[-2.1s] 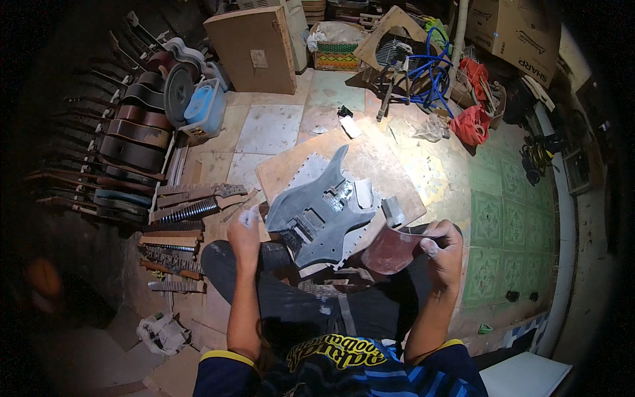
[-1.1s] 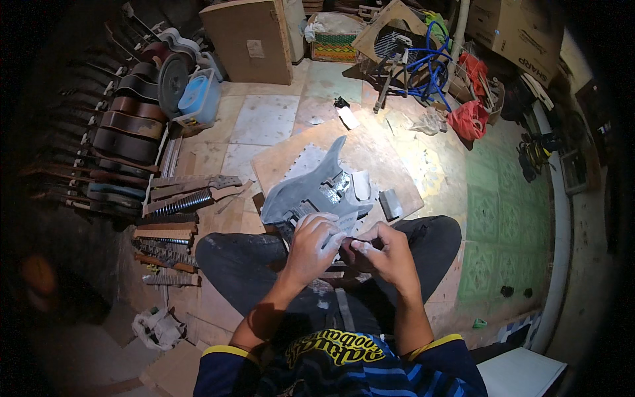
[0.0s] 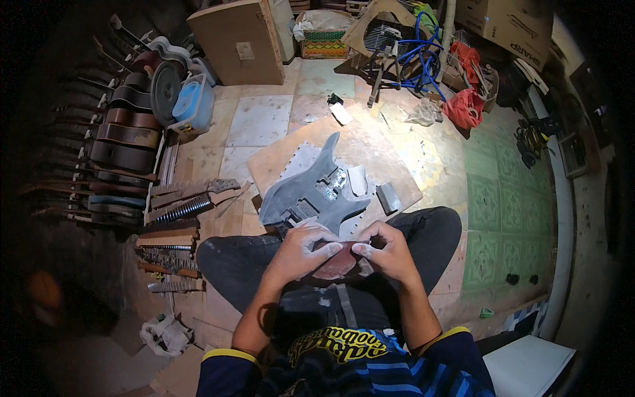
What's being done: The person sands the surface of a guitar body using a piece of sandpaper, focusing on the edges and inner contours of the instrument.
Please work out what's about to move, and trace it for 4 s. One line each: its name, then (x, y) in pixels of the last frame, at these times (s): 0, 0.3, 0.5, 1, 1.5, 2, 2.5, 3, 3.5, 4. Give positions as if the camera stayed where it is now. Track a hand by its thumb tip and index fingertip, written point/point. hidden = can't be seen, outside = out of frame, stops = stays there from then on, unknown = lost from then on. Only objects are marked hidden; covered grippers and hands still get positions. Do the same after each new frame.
reddish-brown sandpaper sheet: (339, 261) (338, 261) (342, 260) (338, 262) (331, 241) (342, 236) (342, 256) (344, 256) (344, 268) (346, 242)
left hand: (338, 250)/(336, 243) (341, 251)/(339, 246) (340, 252)/(338, 246) (332, 255)/(334, 250) (325, 220)/(324, 214) (330, 241)/(334, 231) (339, 249)/(338, 242) (339, 253)/(340, 246) (343, 256)/(342, 249) (345, 247)/(350, 238)
right hand: (355, 250)/(359, 244) (351, 248)/(351, 242) (349, 249)/(351, 244) (341, 243)/(342, 253) (352, 239)/(348, 224) (354, 237)/(354, 225) (349, 249)/(349, 239) (349, 252)/(351, 242) (347, 244)/(349, 249) (361, 205)/(358, 217)

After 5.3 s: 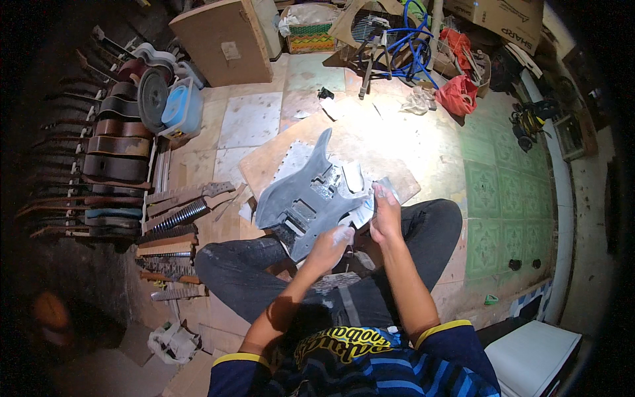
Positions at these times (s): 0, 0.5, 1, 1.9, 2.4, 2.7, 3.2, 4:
small piece of sandpaper: (363, 209) (391, 204) (331, 222) (326, 229) (342, 226) (340, 232) (372, 194) (372, 194)
grey sanding block: (386, 188) (386, 188) (384, 182) (340, 220) (348, 225) (345, 232) (377, 194) (376, 194)
left hand: (350, 232)/(349, 229) (257, 209)/(236, 201) (318, 222)/(320, 218) (321, 221)/(323, 215) (336, 229)/(335, 220) (337, 233)/(325, 219) (287, 214)/(276, 212) (276, 211)/(260, 206)
right hand: (376, 185)/(370, 182) (410, 186)/(405, 182) (378, 182)/(382, 178) (341, 233)/(345, 203) (349, 235)/(350, 209) (341, 237)/(343, 214) (368, 199)/(377, 184) (370, 194)/(379, 186)

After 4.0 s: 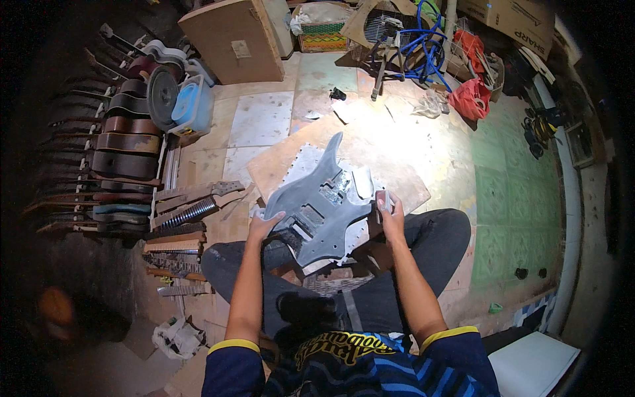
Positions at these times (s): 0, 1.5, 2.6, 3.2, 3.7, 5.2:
grey electric guitar body: (317, 206) (346, 215) (370, 193) (352, 190) (350, 192) (347, 195)
small piece of sandpaper: (382, 200) (390, 196) (417, 201) (369, 172) (367, 180) (352, 194)
grey sanding block: (386, 201) (392, 202) (427, 205) (371, 173) (366, 180) (353, 196)
left hand: (286, 213)/(270, 208) (330, 230)/(345, 224) (348, 209)/(342, 175) (350, 195)/(345, 178) (353, 194)/(350, 176) (345, 193)/(342, 180)
right hand: (380, 201)/(389, 192) (396, 188)/(385, 190) (411, 207)/(428, 182) (363, 193)/(373, 161) (361, 194)/(375, 162) (355, 205)/(367, 172)

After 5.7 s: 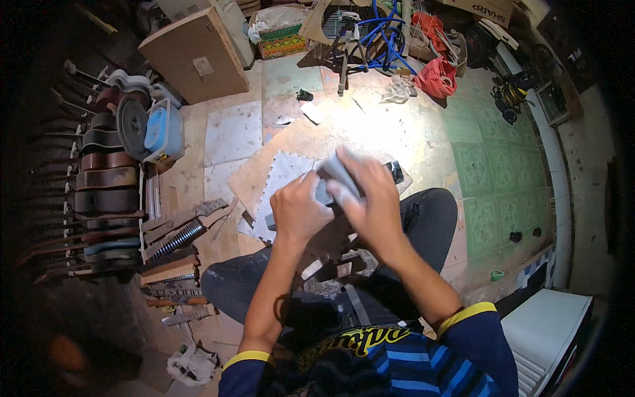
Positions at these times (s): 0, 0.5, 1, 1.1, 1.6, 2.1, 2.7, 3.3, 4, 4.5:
grey electric guitar body: (327, 195) (341, 193) (346, 195) (347, 196) (347, 200) (348, 198) (338, 206) (330, 207) stops
small piece of sandpaper: (335, 177) (390, 206) (387, 215) (388, 215) (389, 220) (387, 222) (342, 214) (347, 183) (341, 204) (342, 212)
grey sanding block: (340, 178) (397, 208) (396, 217) (397, 217) (396, 222) (396, 224) (349, 217) (354, 184) (347, 205) (349, 215)
left hand: (329, 194)/(324, 181) (342, 203)/(320, 183) (326, 187)/(319, 186) (327, 189)/(321, 187) (324, 192)/(320, 194) (331, 195)/(321, 195) (338, 211)/(329, 195) (339, 211)/(330, 198) stops
right hand: (337, 194)/(345, 158) (382, 225)/(394, 187) (384, 229)/(396, 192) (384, 230)/(396, 194) (384, 233)/(395, 197) (384, 235)/(394, 199) (346, 235)/(350, 200) (345, 208)/(349, 172) (342, 219)/(345, 184) (344, 227)/(351, 190)

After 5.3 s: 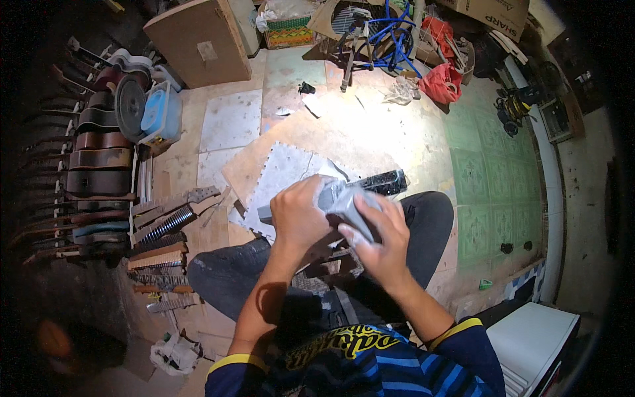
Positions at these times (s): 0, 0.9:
small piece of sandpaper: (344, 207) (345, 186)
grey sanding block: (352, 212) (351, 188)

